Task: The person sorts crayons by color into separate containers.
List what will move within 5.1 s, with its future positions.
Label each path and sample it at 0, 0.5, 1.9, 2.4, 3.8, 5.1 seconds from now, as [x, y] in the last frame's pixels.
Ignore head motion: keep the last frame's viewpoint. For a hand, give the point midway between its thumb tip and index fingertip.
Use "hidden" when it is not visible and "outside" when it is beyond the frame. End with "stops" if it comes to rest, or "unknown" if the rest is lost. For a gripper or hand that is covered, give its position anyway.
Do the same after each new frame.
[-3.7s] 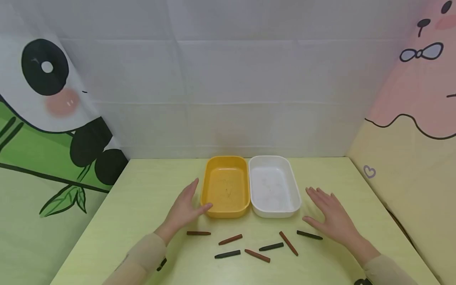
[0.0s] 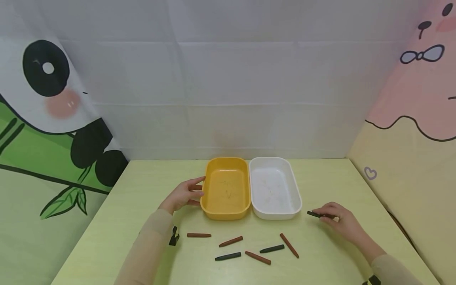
black crayon: [318, 215] [309, 200] [249, 187] [238, 181] [226, 181] [230, 207]
right hand: [310, 215] [301, 200] [242, 187] [230, 181] [219, 177] [242, 192]

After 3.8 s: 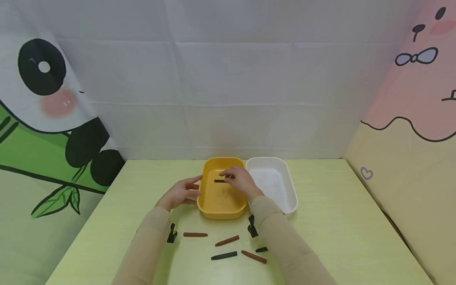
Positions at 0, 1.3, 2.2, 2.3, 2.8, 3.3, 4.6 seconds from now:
black crayon: [223, 181] [227, 207] stops
black crayon: [263, 249] [263, 249] [263, 249] [263, 249] [263, 249] [271, 249] [273, 243]
right hand: [217, 177] [239, 192] [261, 216] [263, 219] [261, 237] [260, 245] [260, 243]

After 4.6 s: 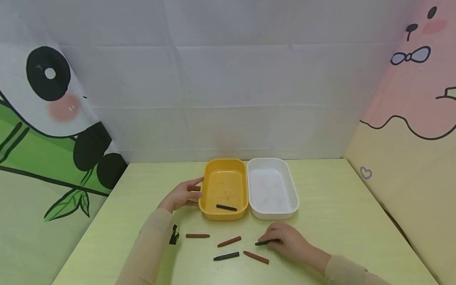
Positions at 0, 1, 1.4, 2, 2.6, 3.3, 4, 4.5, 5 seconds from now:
black crayon: [267, 241] [257, 225] [253, 215] [243, 207] [236, 193] [231, 187] [229, 186] [227, 185] [229, 199]
right hand: [257, 242] [247, 226] [243, 216] [233, 208] [227, 194] [223, 187] [221, 185] stops

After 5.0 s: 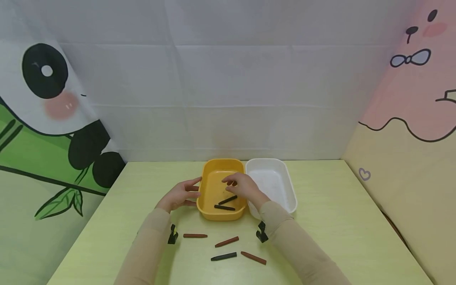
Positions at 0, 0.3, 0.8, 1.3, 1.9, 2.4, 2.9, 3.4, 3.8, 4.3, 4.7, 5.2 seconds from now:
black crayon: [224, 256] [224, 256] [224, 256] [224, 256] [224, 256] [224, 256] [224, 256] [224, 256] [222, 257] [222, 255] [222, 244] [224, 230]
right hand: [218, 185] [218, 188] [222, 199] [224, 209] [220, 223] [218, 238] [214, 249] [214, 254] [213, 256] [213, 255] [214, 243] [217, 230]

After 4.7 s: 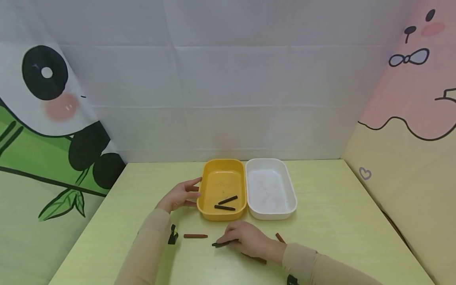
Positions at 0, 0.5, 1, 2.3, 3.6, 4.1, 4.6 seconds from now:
black crayon: [224, 243] [226, 229] [226, 215] [226, 186] [227, 197] stops
right hand: [216, 242] [219, 229] [220, 215] [219, 187] [216, 180] [218, 179] [224, 180]

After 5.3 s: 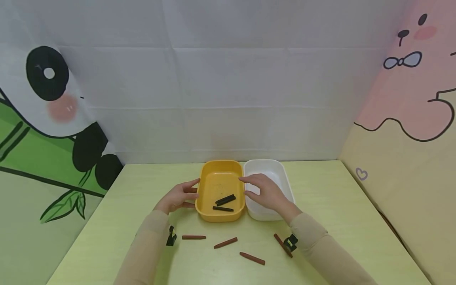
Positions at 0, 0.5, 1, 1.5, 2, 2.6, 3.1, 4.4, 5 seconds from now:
left hand: [193, 187] [193, 186] [193, 186] [193, 186] [192, 190] [180, 205] [177, 210] [188, 228] [192, 234]
right hand: [236, 185] [256, 179] [275, 174] [282, 176] [283, 181] [282, 183] stops

